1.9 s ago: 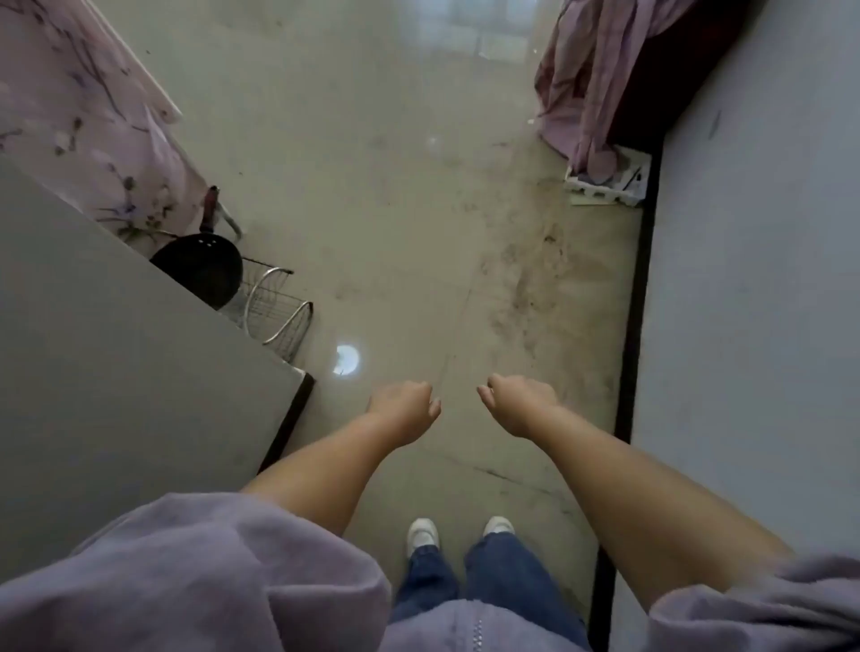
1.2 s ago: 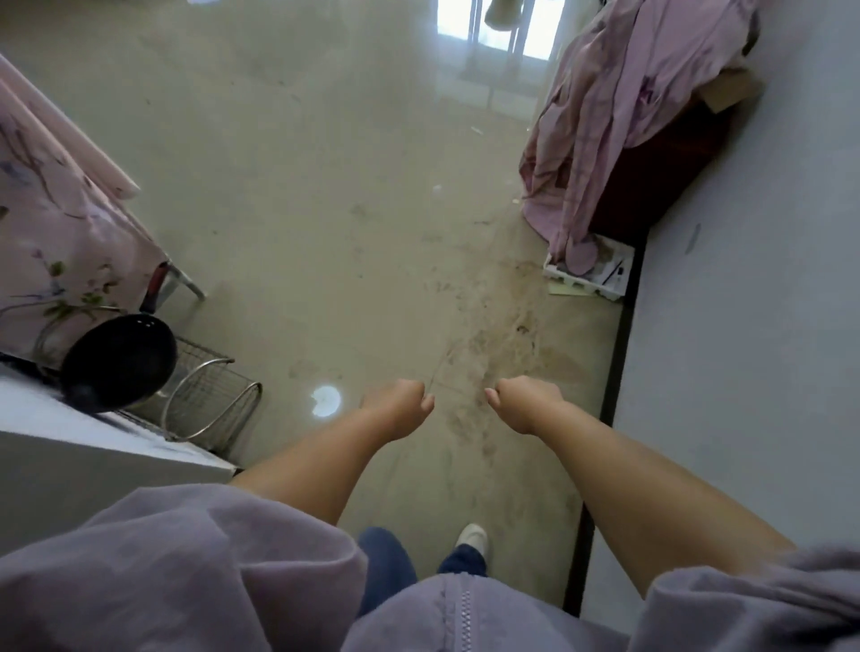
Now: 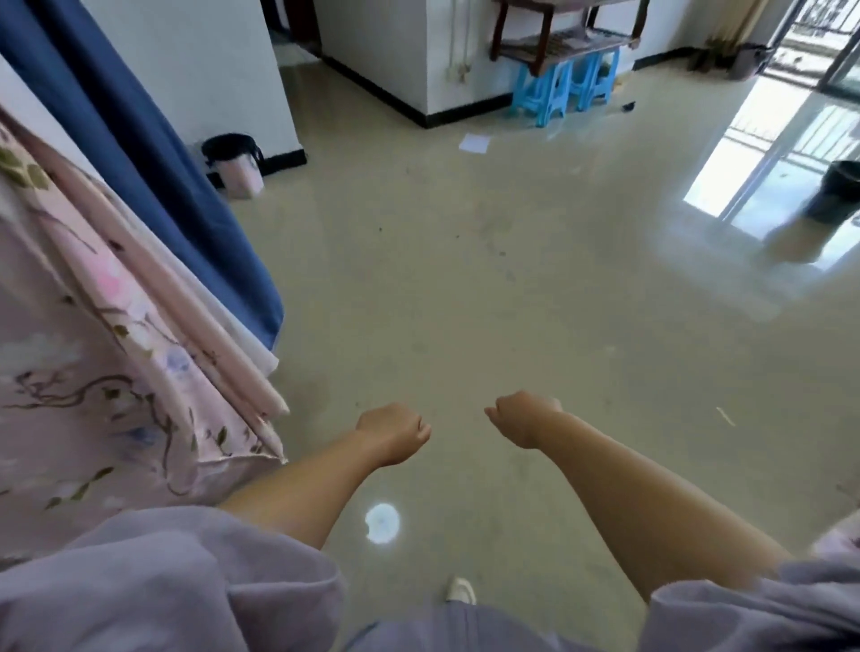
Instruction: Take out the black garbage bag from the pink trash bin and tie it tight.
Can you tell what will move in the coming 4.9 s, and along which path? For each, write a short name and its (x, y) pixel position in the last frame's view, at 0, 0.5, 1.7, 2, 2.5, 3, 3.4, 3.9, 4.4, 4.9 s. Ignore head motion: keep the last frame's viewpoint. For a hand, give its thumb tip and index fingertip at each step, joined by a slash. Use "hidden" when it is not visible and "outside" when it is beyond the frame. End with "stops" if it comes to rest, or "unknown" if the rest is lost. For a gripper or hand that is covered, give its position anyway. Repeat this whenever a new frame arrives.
left hand: (425, 417)/(405, 434) (362, 241)/(355, 256) (258, 103)/(254, 115) (236, 92)/(233, 104) (224, 74)/(223, 85) (208, 93)/(207, 102) (228, 149)/(229, 157) (214, 155)/(220, 158) (212, 158)/(212, 161) (210, 152)/(214, 151)
right hand: (494, 404)/(498, 405) (405, 227)/(418, 239) (283, 99)/(295, 109) (267, 86)/(278, 97) (254, 69)/(265, 78) (235, 87)/(244, 96) (250, 141)/(257, 150) (251, 146)/(251, 150) (254, 144)/(254, 144) (253, 138)/(252, 136)

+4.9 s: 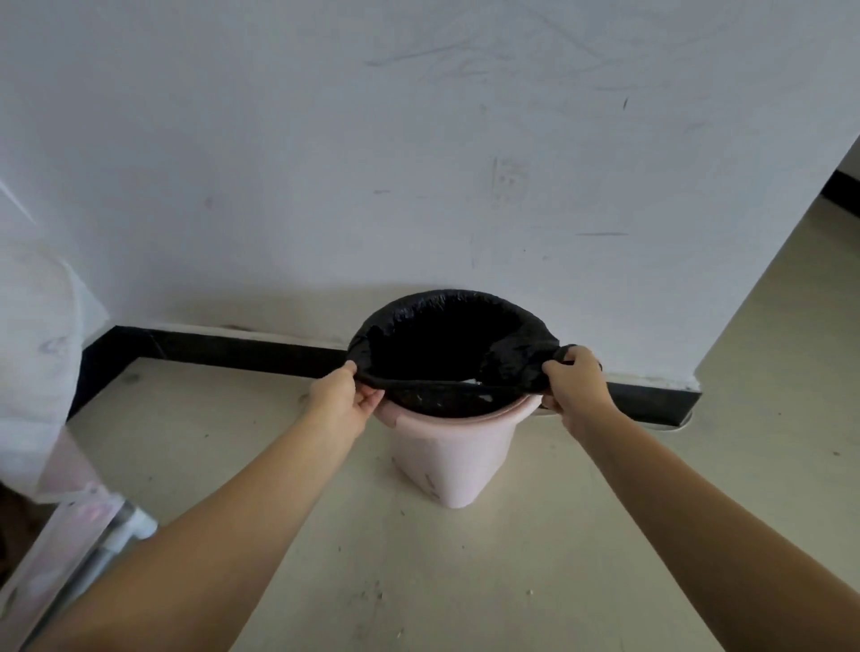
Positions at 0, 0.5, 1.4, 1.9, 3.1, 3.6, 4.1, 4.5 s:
black garbage bag: (454, 348) (454, 333) (459, 377) (461, 400) (459, 406) (452, 317) (553, 270) (593, 493)
pink trash bin: (453, 444) (453, 444) (453, 444) (453, 444) (453, 444) (433, 450) (409, 406) (417, 397)
left hand: (356, 365)/(367, 368) (440, 357)/(459, 352) (394, 345)/(403, 324) (433, 333)/(447, 358) (416, 364)/(425, 337) (362, 422)/(355, 412) (367, 382)/(363, 394) (365, 375)/(366, 387)
right hand: (550, 370)/(554, 365) (437, 374)/(431, 347) (509, 372)/(484, 365) (485, 383)/(455, 379) (487, 382)/(481, 393) (504, 272)/(495, 233) (655, 242)/(659, 184) (585, 400)/(572, 397)

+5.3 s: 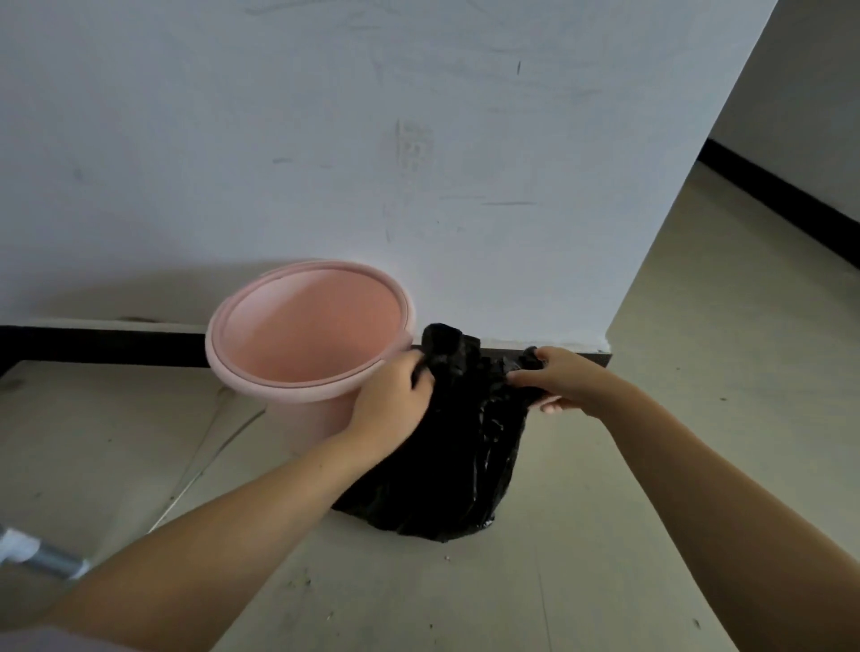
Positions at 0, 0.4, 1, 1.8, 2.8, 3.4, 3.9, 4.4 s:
black garbage bag: (450, 444) (436, 439) (417, 433) (434, 460) (443, 502) (436, 507) (437, 505) (450, 519)
left hand: (424, 367)/(428, 373) (369, 369)/(432, 321) (400, 279)/(404, 285) (453, 353)/(426, 300) (423, 398)/(412, 413) (302, 482)/(279, 486) (338, 445)/(345, 460) (443, 434)/(472, 435)
right hand: (506, 377)/(521, 381) (523, 333)/(525, 336) (506, 242)/(506, 242) (438, 291)/(409, 336) (445, 422)/(438, 426) (561, 449)/(557, 480) (539, 364)/(539, 380) (436, 436)/(451, 450)

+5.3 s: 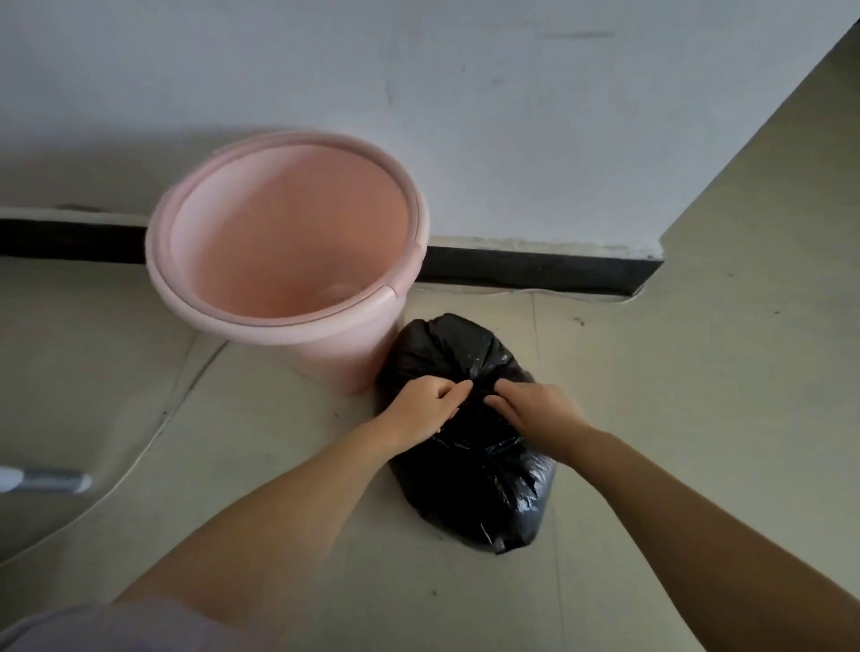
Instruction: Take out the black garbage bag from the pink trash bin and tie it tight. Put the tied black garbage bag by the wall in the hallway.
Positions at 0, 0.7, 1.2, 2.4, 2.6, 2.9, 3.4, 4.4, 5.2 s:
black garbage bag: (468, 441) (529, 548) (406, 332) hidden hidden hidden hidden hidden hidden

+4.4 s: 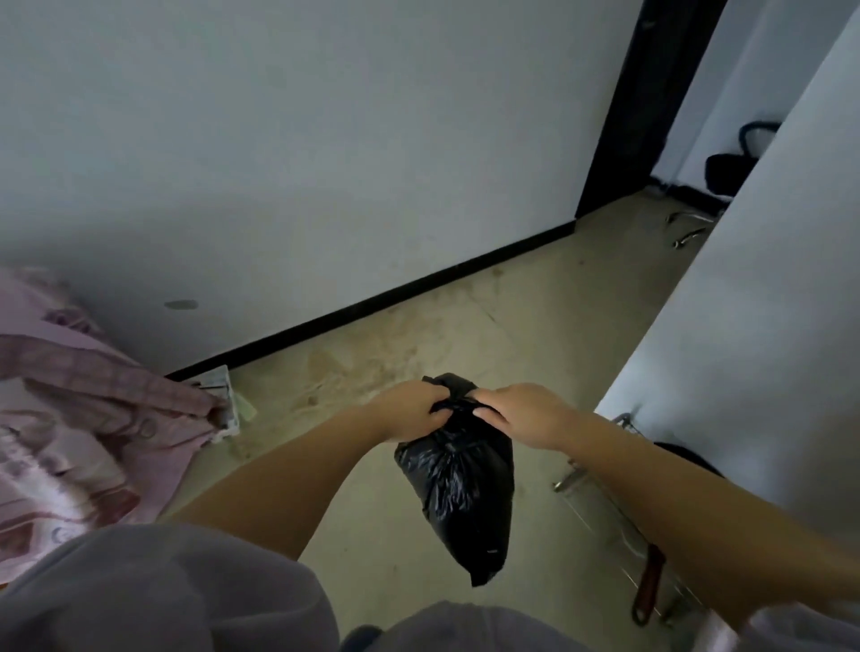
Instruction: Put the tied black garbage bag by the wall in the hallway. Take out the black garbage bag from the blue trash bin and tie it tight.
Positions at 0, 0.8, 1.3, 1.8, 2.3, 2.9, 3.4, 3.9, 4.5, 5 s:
black garbage bag: (460, 477) (510, 297) (562, 257) (579, 226) (573, 239) (555, 265) stops
left hand: (451, 408)/(438, 416) (528, 212)/(521, 215) (577, 171)/(570, 175) (593, 148)/(590, 155) (567, 169)/(570, 171) (530, 192)/(525, 195) (526, 194)/(524, 195) (555, 160)/(552, 166) (527, 147)/(523, 154) (525, 154)/(520, 162)
right hand: (473, 405)/(469, 396) (546, 211)/(550, 220) (593, 167)/(596, 175) (606, 146)/(609, 154) (579, 172)/(581, 176) (562, 221)/(564, 225) (566, 211)/(569, 214) (574, 159)/(574, 163) (542, 129)/(541, 136) (530, 138)/(528, 146)

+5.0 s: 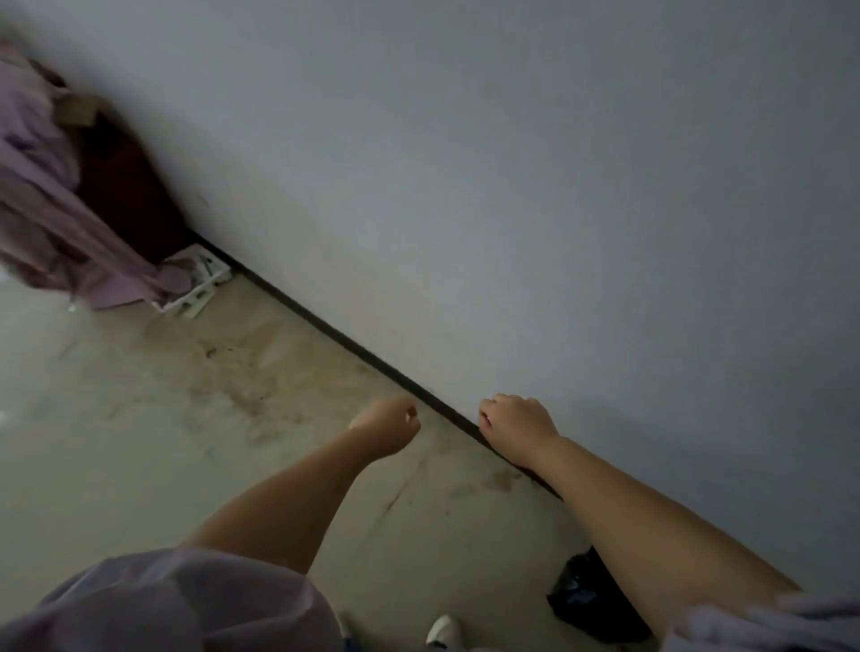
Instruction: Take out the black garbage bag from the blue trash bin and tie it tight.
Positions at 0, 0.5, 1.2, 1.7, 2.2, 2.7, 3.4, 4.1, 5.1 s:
left hand: (414, 415)/(411, 415) (82, 539)/(93, 541) outside outside outside outside outside outside outside
right hand: (481, 405)/(485, 411) (184, 466)/(199, 459) outside/(18, 396) outside outside outside outside outside outside

